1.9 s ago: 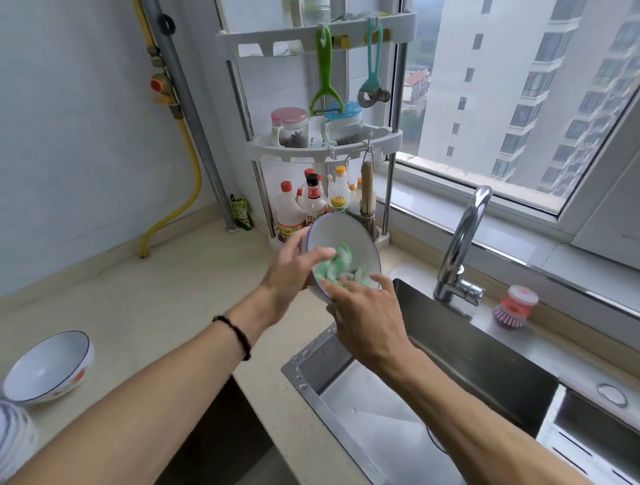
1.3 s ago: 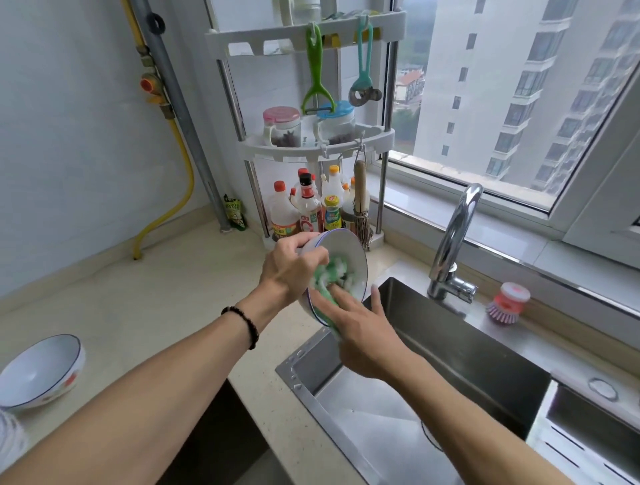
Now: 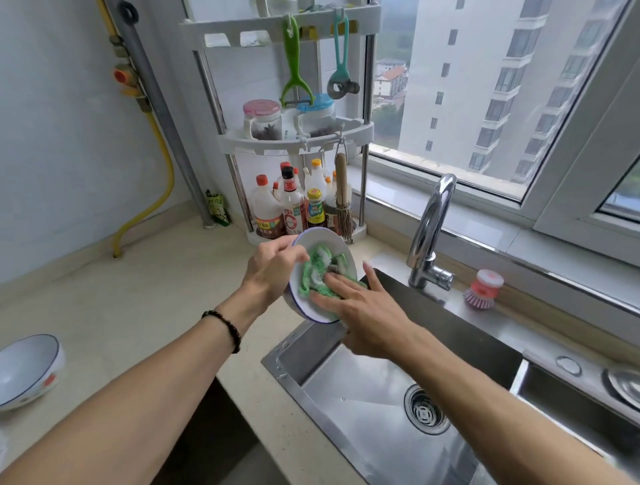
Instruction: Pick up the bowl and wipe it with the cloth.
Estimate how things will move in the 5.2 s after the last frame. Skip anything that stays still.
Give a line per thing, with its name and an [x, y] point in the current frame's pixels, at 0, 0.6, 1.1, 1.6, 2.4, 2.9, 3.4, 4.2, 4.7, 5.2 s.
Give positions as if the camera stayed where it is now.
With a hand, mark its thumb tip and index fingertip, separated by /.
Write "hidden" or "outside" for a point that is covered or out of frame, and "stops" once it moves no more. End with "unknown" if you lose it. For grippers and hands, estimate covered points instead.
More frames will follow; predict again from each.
white bowl with blue flowers: [320, 274] [311, 299] [307, 305] [329, 288] [341, 284] [339, 304] [336, 296] [314, 279] [321, 288] [313, 273]
green and white striped cloth: [320, 271] [300, 306] [324, 289] [330, 298] [352, 285] [367, 293] [358, 299] [335, 269] [338, 241] [334, 261]
left hand: [306, 254]/[316, 253] [312, 265]/[311, 277] [309, 275]/[306, 283] [315, 268]/[315, 279] [323, 305]/[323, 302] [355, 315]/[350, 309] [354, 305]/[348, 301] [340, 285]/[335, 280] [338, 295]/[338, 276] [334, 283]/[329, 274]
right hand: [335, 330]/[304, 284] [274, 389]/[271, 318] [344, 370]/[310, 303] [306, 374]/[306, 289] [365, 319]/[349, 302] [363, 256]/[360, 266] [351, 248]/[336, 260] [324, 238]/[312, 235] [339, 236]/[332, 255] [325, 236]/[319, 232]

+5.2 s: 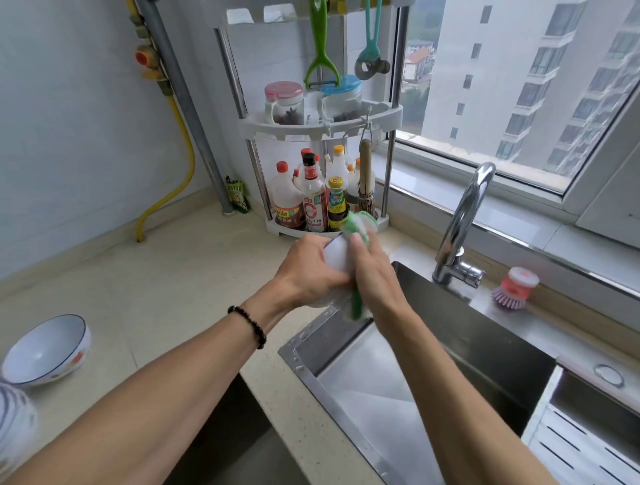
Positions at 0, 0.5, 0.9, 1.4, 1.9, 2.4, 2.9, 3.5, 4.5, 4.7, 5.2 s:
white bowl with blue flowers: [335, 267] [341, 283] [338, 277] [317, 290] [321, 277] [328, 275] [311, 279] [308, 279] [312, 275] [320, 279] [327, 283]
green and white striped cloth: [357, 255] [362, 298] [367, 323] [331, 257] [342, 289] [366, 316] [327, 240] [323, 241] [331, 242] [346, 294] [356, 328]
left hand: [357, 278]/[352, 268] [353, 303]/[346, 290] [357, 292]/[350, 269] [339, 298]/[329, 287] [337, 294]/[327, 282] [334, 284]/[336, 261] [328, 285]/[322, 275] [333, 289]/[323, 273] [336, 290]/[328, 272] [335, 297]/[327, 279] [339, 302]/[337, 277]
right hand: [349, 228]/[342, 223] [356, 232]/[337, 252] [365, 246]/[342, 263] [328, 251]/[320, 242] [336, 238]/[317, 258] [357, 233]/[337, 241] [322, 246]/[317, 231] [322, 237]/[314, 233] [332, 239]/[319, 227] [340, 236]/[323, 233] [350, 247]/[335, 264]

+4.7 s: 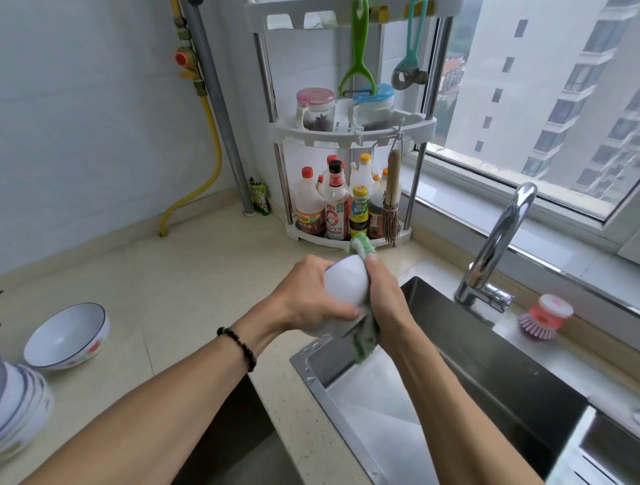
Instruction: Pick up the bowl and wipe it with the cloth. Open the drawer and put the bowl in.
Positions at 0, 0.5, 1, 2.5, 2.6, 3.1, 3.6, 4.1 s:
white bowl with blue flowers: [342, 293] [351, 298] [333, 302] [232, 315] [207, 332] outside outside outside
green and white striped cloth: [367, 310] [375, 347] [349, 261] [240, 290] [237, 328] [5, 456] outside outside
left hand: [356, 313]/[349, 293] [362, 320]/[360, 293] [353, 319]/[349, 301] [251, 316]/[240, 306] [217, 346]/[207, 328] outside outside outside
right hand: [365, 250]/[347, 244] [374, 262]/[358, 278] [353, 268]/[338, 255] [239, 281]/[228, 274] [228, 280]/[206, 294] outside outside outside

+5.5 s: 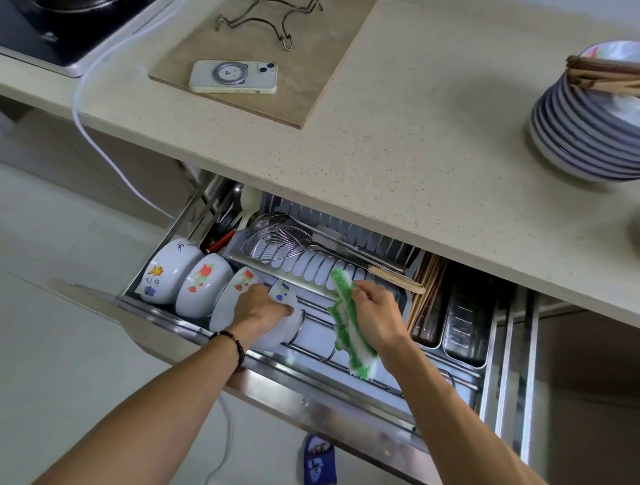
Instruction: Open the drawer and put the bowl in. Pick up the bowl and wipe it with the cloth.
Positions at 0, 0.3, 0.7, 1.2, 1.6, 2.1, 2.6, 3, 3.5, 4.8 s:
green and white striped cloth: [351, 326] [370, 315] [538, 302] outside outside outside outside outside outside hidden
left hand: [294, 306]/[278, 304] [313, 257]/[309, 264] [545, 227]/[545, 244] outside outside outside outside outside outside unknown
right hand: [356, 290]/[342, 300] [376, 283]/[355, 287] [571, 290]/[578, 219] outside outside outside outside outside outside unknown

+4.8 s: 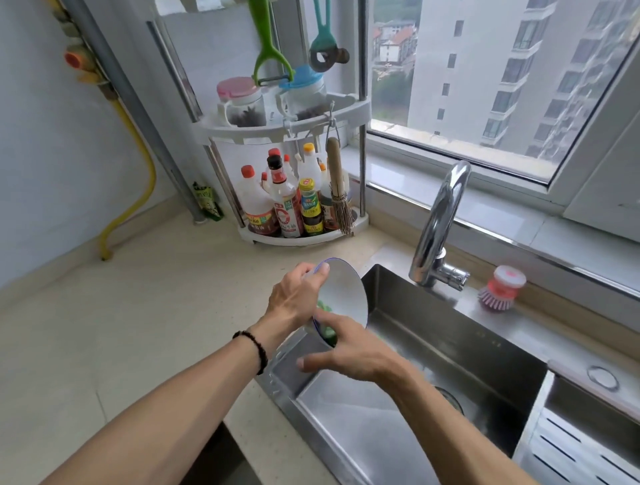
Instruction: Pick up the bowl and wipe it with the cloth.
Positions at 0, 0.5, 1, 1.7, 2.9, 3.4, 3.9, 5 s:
green and white striped cloth: [326, 322] [331, 325] [328, 320] [332, 321] [293, 326] [289, 323] [288, 308] [292, 328]
white bowl with red flowers: [337, 299] [345, 298] [336, 303] [326, 308] [307, 298] [308, 302] [306, 285] [308, 300]
left hand: [323, 259]/[322, 276] [333, 259]/[334, 276] [326, 266]/[330, 274] [323, 277]/[319, 288] [288, 282]/[296, 275] [287, 283]/[290, 290] [287, 287]/[287, 282] [288, 288]/[286, 300]
right hand: [297, 367]/[296, 315] [318, 361]/[309, 308] [349, 361]/[322, 313] [357, 352]/[325, 323] [303, 364]/[283, 321] [283, 379]/[277, 340] [305, 335]/[291, 321] [295, 358]/[283, 330]

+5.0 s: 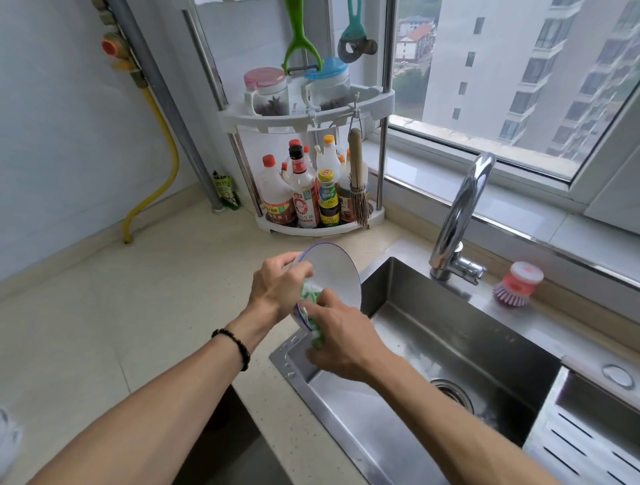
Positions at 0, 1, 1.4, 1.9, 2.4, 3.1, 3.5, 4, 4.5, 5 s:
green and white striped cloth: [312, 310] [312, 311] [309, 312] [318, 306] [310, 319] [309, 297] [318, 294] [313, 277] [300, 294] [325, 280]
white bowl with red flowers: [327, 285] [331, 280] [322, 287] [329, 283] [325, 293] [326, 264] [326, 281] [326, 273] [320, 274] [313, 287]
left hand: [311, 270]/[309, 281] [317, 260]/[305, 278] [304, 265]/[295, 278] [314, 261]/[304, 276] [314, 267]/[309, 277] [312, 264]/[306, 246] [312, 261]/[314, 253] [308, 252]/[309, 265] [311, 248]/[307, 264] [302, 263]/[296, 278]
right hand: [315, 339]/[303, 312] [308, 355]/[296, 291] [323, 349]/[309, 318] [347, 323]/[320, 314] [331, 356]/[307, 323] [317, 317]/[290, 289] [339, 335]/[314, 293] [317, 340]/[309, 287] [303, 363]/[296, 293] [348, 327]/[321, 281]

